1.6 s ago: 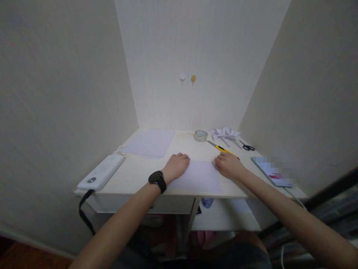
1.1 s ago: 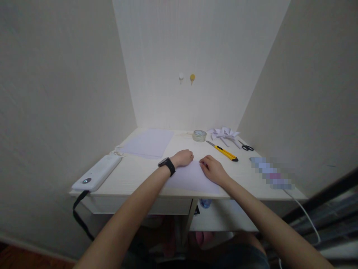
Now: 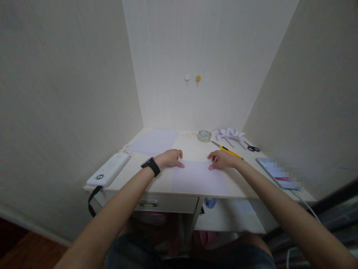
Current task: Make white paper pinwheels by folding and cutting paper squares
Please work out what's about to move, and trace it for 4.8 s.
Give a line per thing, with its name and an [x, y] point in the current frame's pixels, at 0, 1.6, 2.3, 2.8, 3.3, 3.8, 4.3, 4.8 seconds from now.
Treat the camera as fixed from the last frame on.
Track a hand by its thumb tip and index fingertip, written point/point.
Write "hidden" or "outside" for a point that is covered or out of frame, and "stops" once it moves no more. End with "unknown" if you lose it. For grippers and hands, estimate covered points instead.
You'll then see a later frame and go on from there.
white paper sheet: [199, 177] [197, 162] [197, 165] [203, 167] [202, 165] [200, 167] [199, 167] [197, 166]
yellow utility knife: [228, 152] [228, 152] [228, 151] [230, 151] [231, 151] [228, 159] [228, 166] [231, 174]
left hand: [182, 167]/[181, 159] [169, 168]/[171, 169] [170, 161]/[174, 162] [211, 160]/[211, 155] [210, 160]/[210, 155] [204, 153]/[203, 154] [202, 152]/[201, 154] [200, 154]/[200, 154]
right hand: [210, 168]/[208, 159] [218, 178]/[216, 178] [229, 152]/[233, 148] [231, 153]/[231, 150] [234, 154]/[233, 149] [233, 163]/[228, 158] [236, 169]/[228, 164] [239, 175]/[231, 170]

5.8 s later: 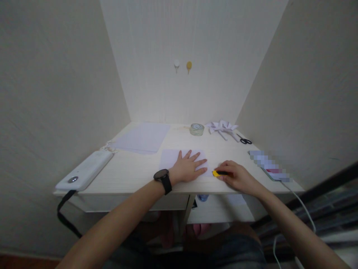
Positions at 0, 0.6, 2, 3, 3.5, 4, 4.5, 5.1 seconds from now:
left hand: [207, 170]/[207, 160] [210, 173]/[207, 160] [196, 172]/[197, 161] [194, 172]/[197, 162] [194, 172]/[192, 159] [193, 181]/[189, 168] [196, 177]/[189, 172] [196, 175]/[197, 168]

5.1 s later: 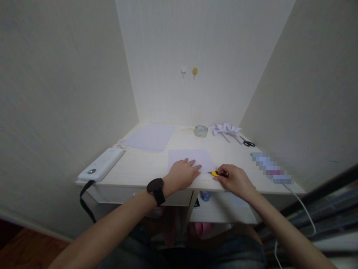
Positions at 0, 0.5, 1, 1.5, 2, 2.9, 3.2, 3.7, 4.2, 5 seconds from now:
yellow utility knife: [222, 174] [216, 172] [216, 170] [215, 169] stops
left hand: [200, 173]/[200, 167] [201, 171]/[201, 165] [192, 168]/[194, 158] [193, 167]/[194, 158] [192, 167]/[194, 158] [190, 166]/[193, 158] [190, 166]/[192, 157] [191, 164]/[194, 157] stops
right hand: [217, 177]/[219, 176] [210, 173]/[214, 171] [215, 172]/[215, 169] [216, 170]/[215, 166] [215, 169]/[213, 165] [218, 168]/[219, 163] [219, 168]/[220, 163] [219, 169]/[218, 165] [218, 169]/[215, 165] [216, 170]/[218, 169]

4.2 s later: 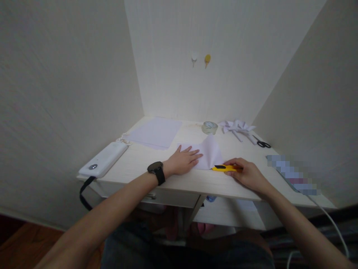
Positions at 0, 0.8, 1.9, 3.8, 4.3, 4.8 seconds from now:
white paper sheet: [202, 154] [201, 154] [200, 155] [202, 169] [201, 169] [199, 166]
yellow utility knife: [225, 168] [224, 169] [222, 166] [248, 164] [245, 162] [243, 162]
left hand: [198, 161]/[203, 155] [198, 162]/[201, 153] [198, 162]/[202, 154] [195, 203]/[199, 179] [188, 194]/[193, 173] [178, 178]/[180, 175]
right hand: [228, 171]/[225, 166] [227, 172]/[228, 172] [223, 169]/[231, 167] [253, 168]/[257, 168] [248, 165]/[250, 165] [247, 165]/[247, 165]

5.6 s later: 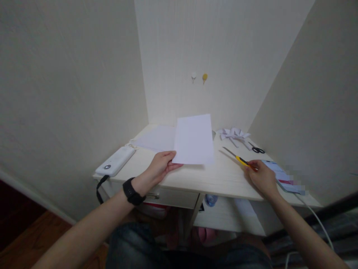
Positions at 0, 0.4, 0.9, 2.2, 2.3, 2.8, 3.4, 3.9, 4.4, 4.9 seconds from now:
white paper sheet: [194, 140] [201, 163] [201, 164] [196, 159] [196, 159] [194, 163] stops
yellow utility knife: [244, 162] [241, 164] [240, 164] [227, 168] [227, 168] [228, 166] [225, 171] [227, 177] [225, 176] [224, 177]
left hand: [177, 153]/[180, 155] [190, 171]/[187, 164] [210, 186]/[208, 168] [200, 172]/[203, 161] [201, 173]/[203, 162] [211, 189]/[213, 169] [212, 177]/[211, 163] [211, 173]/[209, 161] [201, 168]/[204, 160] [201, 166]/[204, 158]
right hand: [247, 166]/[248, 164] [244, 167]/[244, 165] [242, 167]/[243, 164] [228, 170]/[228, 168] [228, 171]/[228, 169] [232, 170]/[228, 164] [230, 175]/[225, 168] [231, 181]/[225, 174] [222, 178]/[219, 174] [221, 178]/[218, 173]

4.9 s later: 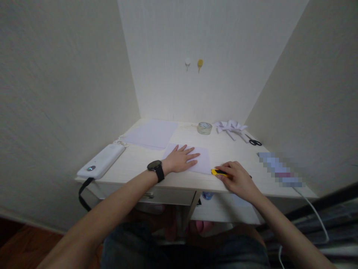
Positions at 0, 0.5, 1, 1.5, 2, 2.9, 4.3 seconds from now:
white paper sheet: [187, 159] [187, 159] [187, 158] [186, 158] [187, 160] [195, 159] [197, 161]
yellow utility knife: [221, 173] [221, 173] [223, 176] [234, 168] [231, 147] [235, 148] [235, 148]
right hand: [218, 174]/[215, 169] [219, 175]/[214, 171] [220, 178]/[214, 173] [230, 170]/[225, 167] [225, 144]/[232, 146] [216, 142]/[214, 145] [206, 153]/[205, 149]

